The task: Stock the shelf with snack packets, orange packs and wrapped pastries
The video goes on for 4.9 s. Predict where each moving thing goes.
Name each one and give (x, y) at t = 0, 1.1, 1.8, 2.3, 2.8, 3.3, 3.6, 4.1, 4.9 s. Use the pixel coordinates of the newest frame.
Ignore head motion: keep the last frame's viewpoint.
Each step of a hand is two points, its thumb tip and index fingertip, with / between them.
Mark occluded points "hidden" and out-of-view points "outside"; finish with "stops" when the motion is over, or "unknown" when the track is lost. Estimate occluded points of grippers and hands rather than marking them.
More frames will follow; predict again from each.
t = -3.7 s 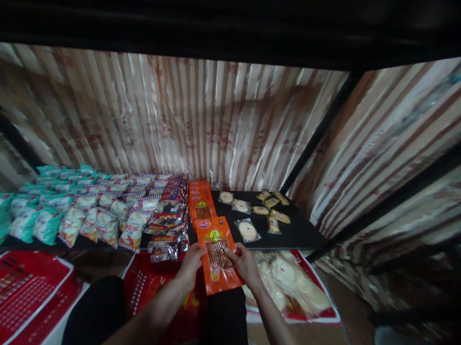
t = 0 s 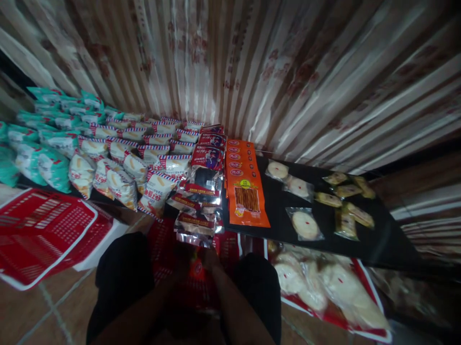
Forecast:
orange snack pack: hidden (197, 273) (218, 317) (233, 315) (251, 294) (256, 236) (250, 217) (247, 209) (248, 210)

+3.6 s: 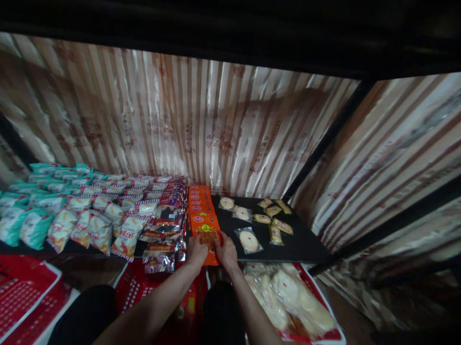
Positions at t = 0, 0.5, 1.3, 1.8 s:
left hand: (203, 244)/(201, 235) (202, 240)/(199, 232) (206, 244)/(200, 232) (207, 253)/(212, 244)

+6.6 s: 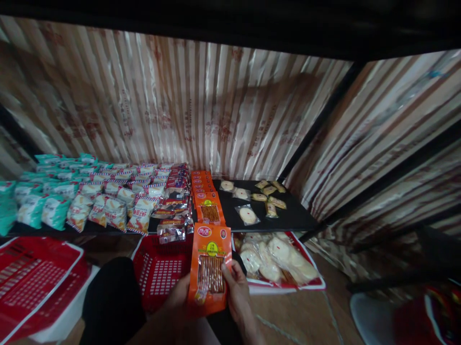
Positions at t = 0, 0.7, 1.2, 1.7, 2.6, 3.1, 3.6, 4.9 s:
orange snack pack: (210, 270) (218, 230) (214, 221) stops
right hand: (223, 265)/(223, 266) (228, 222)/(228, 217) (223, 213)/(223, 208) (222, 213)/(223, 208) (218, 195)/(219, 190) (214, 192)/(216, 195) unknown

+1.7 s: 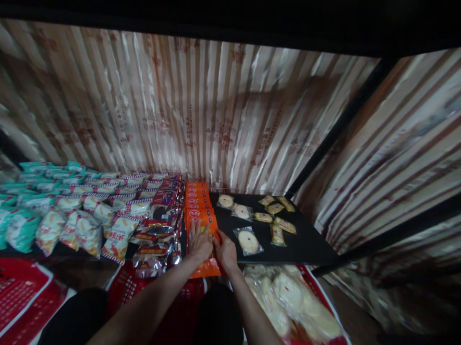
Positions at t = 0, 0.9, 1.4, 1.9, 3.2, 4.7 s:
right hand: (215, 237)/(218, 230) (212, 213)/(214, 207) (208, 209)/(211, 211) unknown

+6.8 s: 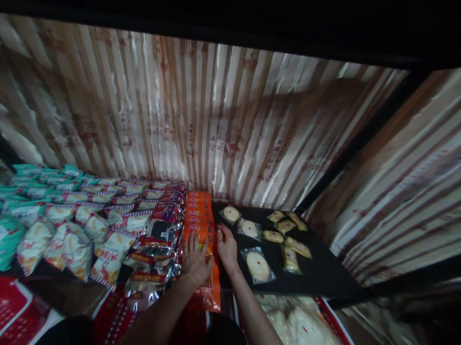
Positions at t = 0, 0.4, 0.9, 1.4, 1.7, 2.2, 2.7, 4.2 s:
right hand: (219, 231)/(215, 227) (225, 234)/(222, 226) (226, 228)/(225, 220) (225, 219)/(224, 214) (225, 217)/(224, 212) unknown

